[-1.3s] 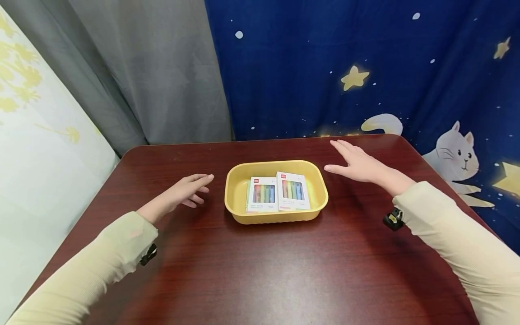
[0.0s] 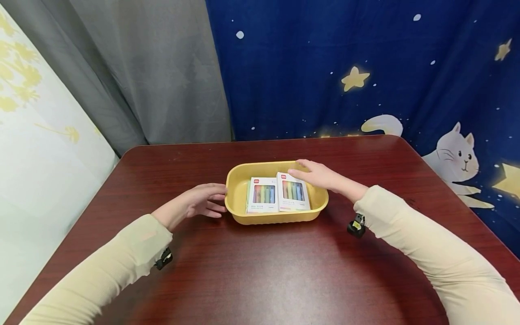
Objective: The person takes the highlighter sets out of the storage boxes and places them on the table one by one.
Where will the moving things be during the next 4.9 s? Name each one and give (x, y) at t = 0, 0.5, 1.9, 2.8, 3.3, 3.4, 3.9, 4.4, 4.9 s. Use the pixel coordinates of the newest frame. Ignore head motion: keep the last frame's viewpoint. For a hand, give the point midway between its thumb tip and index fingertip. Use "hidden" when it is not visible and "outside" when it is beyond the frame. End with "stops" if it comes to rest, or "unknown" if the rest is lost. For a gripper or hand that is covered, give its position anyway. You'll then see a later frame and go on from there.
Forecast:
white highlighter set box: (293, 191) (293, 191) (286, 193) (285, 192) (285, 192) (286, 190) (289, 185) (280, 194) (265, 220)
right hand: (289, 166) (289, 169) (281, 187) (285, 185) (290, 184) (290, 183) (292, 176) (285, 183) (270, 203)

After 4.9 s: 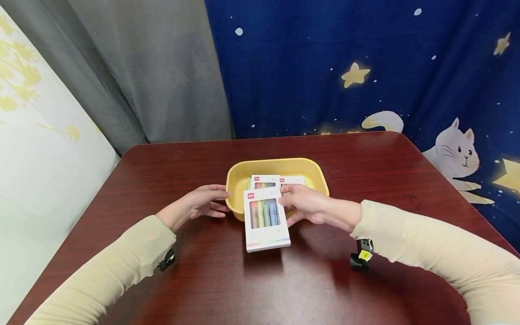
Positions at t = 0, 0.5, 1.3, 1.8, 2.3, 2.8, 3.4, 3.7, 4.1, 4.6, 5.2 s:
white highlighter set box: (266, 218) (257, 241) (255, 252) stops
right hand: (270, 201) (262, 220) (261, 232) (263, 233) (268, 235) (269, 233) (267, 234) (268, 221) (274, 192) (280, 170) (281, 171)

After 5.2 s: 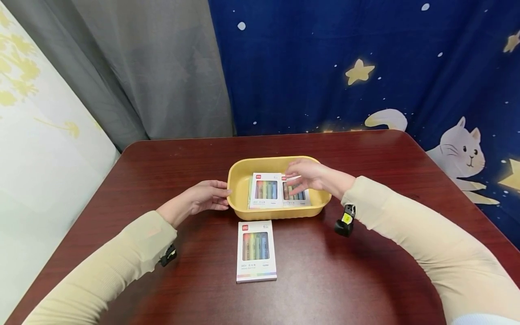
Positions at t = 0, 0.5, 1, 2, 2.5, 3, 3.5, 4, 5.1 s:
white highlighter set box: (266, 190) (266, 190) (264, 190) (256, 190) (253, 189) (253, 188) (253, 188) (256, 185) (279, 191)
right hand: (283, 170) (277, 175) (274, 176) (266, 177) (262, 180) (259, 187) (256, 187) (260, 182) (287, 188)

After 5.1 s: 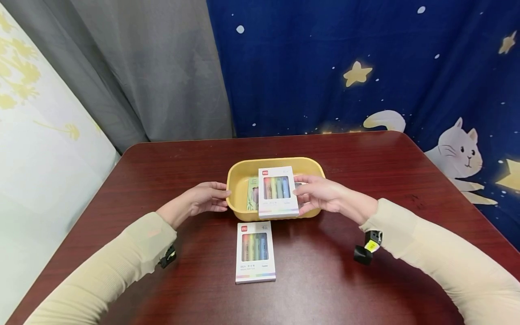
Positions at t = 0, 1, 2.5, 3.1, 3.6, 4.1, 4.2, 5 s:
white highlighter set box: (278, 191) (292, 237) (295, 248) (292, 247) stops
right hand: (286, 189) (300, 232) (304, 243) (302, 243) (302, 241) (302, 240) (302, 240) (298, 225)

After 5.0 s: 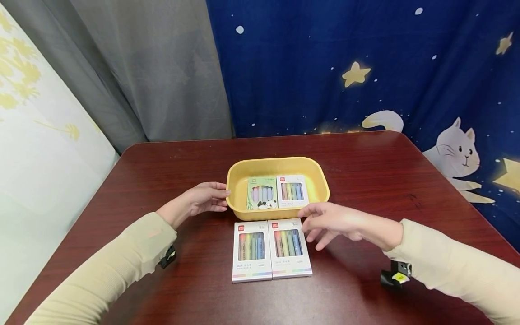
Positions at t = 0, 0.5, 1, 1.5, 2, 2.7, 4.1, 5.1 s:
right hand: (297, 223) (294, 186) (291, 173) (294, 175) (290, 178) (284, 181) (286, 175) (284, 176)

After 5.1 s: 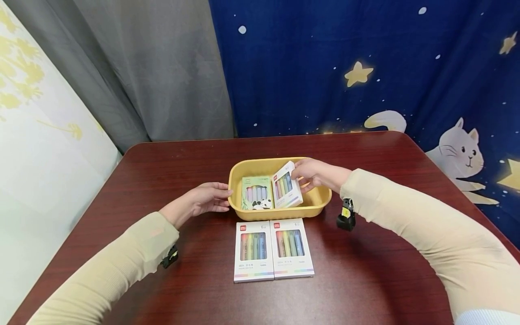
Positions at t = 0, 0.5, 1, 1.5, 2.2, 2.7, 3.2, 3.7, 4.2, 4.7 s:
white highlighter set box: (286, 185) (288, 180) (300, 183) (323, 200) (337, 228) (335, 240) (329, 242) stops
right hand: (286, 176) (293, 167) (307, 172) (327, 188) (341, 215) (338, 227) (332, 228) (333, 229) (333, 229) (336, 219)

